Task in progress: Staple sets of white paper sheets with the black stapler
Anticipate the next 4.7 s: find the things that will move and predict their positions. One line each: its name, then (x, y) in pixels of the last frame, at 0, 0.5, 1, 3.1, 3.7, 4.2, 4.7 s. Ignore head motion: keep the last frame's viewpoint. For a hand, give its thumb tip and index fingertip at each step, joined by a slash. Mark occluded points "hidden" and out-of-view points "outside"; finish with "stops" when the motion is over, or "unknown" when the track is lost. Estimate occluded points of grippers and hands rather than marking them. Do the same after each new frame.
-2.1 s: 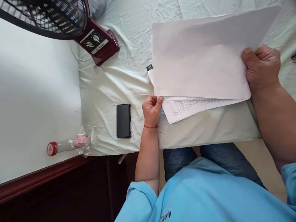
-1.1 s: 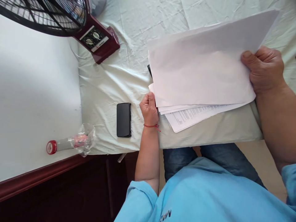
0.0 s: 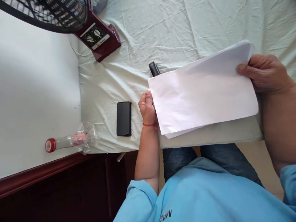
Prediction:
stack of white paper sheets: (204, 93) (205, 94) (204, 95) (197, 91) (204, 70) (213, 72) (208, 80)
left hand: (150, 89)/(153, 101) (148, 89)/(153, 98) (147, 89)/(153, 99) (142, 93)/(151, 87) (157, 102)/(156, 104) (165, 101)/(159, 104) (155, 93)/(156, 99)
right hand: (239, 71)/(233, 68) (237, 72)/(234, 74) (226, 71)/(227, 71) (223, 75)/(223, 70) (246, 76)/(244, 59) (236, 80)/(234, 58) (226, 77)/(228, 73)

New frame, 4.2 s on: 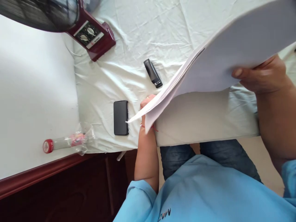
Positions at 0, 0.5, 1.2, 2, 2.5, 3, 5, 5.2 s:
stack of white paper sheets: (208, 68) (203, 76) (195, 96) (199, 99) (201, 95) (201, 93) (204, 88) (204, 87)
left hand: (161, 99)/(156, 102) (150, 91)/(151, 97) (148, 91)/(150, 89) (149, 88)/(150, 93) (152, 89)/(152, 91) (153, 87)/(154, 97) (160, 85)/(157, 90) (162, 88)/(157, 92)
right hand: (230, 75)/(228, 53) (222, 72)/(224, 69) (217, 72)/(217, 74) (216, 67)/(215, 70) (221, 60)/(226, 70) unknown

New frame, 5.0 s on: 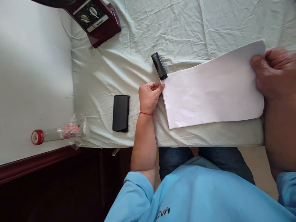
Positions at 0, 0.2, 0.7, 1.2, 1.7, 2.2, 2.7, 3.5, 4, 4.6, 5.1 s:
stack of white paper sheets: (213, 91) (214, 91) (212, 93) (214, 93) (213, 93) (214, 92) (211, 90) (210, 76) (212, 67) (216, 57) (216, 59)
black stapler: (159, 66) (159, 66) (159, 66) (159, 66) (160, 66) (158, 66) (153, 60) stops
left hand: (166, 83)/(163, 88) (169, 86)/(163, 90) (166, 86)/(163, 91) (164, 81)/(156, 71) (162, 80)/(161, 69) (162, 80)/(163, 72) (146, 71)/(156, 80) (169, 84)/(160, 89) (169, 84)/(161, 92) (169, 86)/(160, 94) (170, 86)/(164, 90)
right hand: (248, 57)/(247, 68) (250, 57)/(256, 69) (244, 63)/(244, 65) (243, 65)/(244, 65) (243, 66)/(243, 66) (244, 64)/(247, 66) (246, 62)/(247, 58) (248, 60)/(252, 53) (254, 56)/(255, 52) (266, 50)/(261, 47) (266, 50)/(263, 45)

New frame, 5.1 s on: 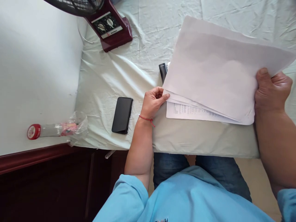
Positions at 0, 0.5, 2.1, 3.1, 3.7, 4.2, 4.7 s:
stack of white paper sheets: (216, 75) (218, 70) (212, 80) (206, 90) (211, 89) stops
left hand: (173, 94)/(167, 97) (176, 97)/(162, 105) (170, 89)/(164, 100) (156, 82)/(160, 91) (164, 89)/(163, 92) (160, 82)/(159, 92) (163, 84)/(161, 94)
right hand: (259, 72)/(257, 67) (262, 72)/(258, 67) (254, 76)/(251, 72) (244, 81)/(239, 78) (249, 79)/(244, 78) (246, 79)/(243, 76) (247, 79)/(250, 76)

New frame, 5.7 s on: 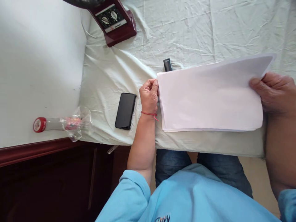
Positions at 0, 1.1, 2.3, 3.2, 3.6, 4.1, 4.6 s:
stack of white paper sheets: (211, 98) (220, 47) (219, 86) (216, 75) (216, 92) (213, 102) (212, 103)
left hand: (159, 75)/(159, 85) (165, 82)/(164, 83) unknown
right hand: (250, 83)/(247, 83) (280, 71)/(277, 63) (250, 94)/(259, 83) (245, 86)/(249, 73) (236, 94)/(237, 86) (232, 96)/(234, 99) unknown

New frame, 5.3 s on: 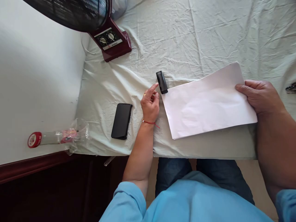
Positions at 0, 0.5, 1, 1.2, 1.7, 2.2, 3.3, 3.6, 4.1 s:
stack of white paper sheets: (208, 105) (210, 105) (205, 96) (207, 88) (202, 90) (202, 90) (208, 80) (206, 82) (204, 89)
black stapler: (162, 82) (161, 83) (160, 73) stops
left hand: (159, 92)/(158, 85) (158, 98)/(164, 88) unknown
right hand: (233, 89)/(232, 88) (232, 89)/(230, 88) (238, 83)/(234, 78) (240, 81)/(238, 76) (230, 85)/(231, 80) (232, 83)/(231, 78) (241, 77)/(240, 76) (241, 78)/(238, 78) (236, 82)/(234, 79)

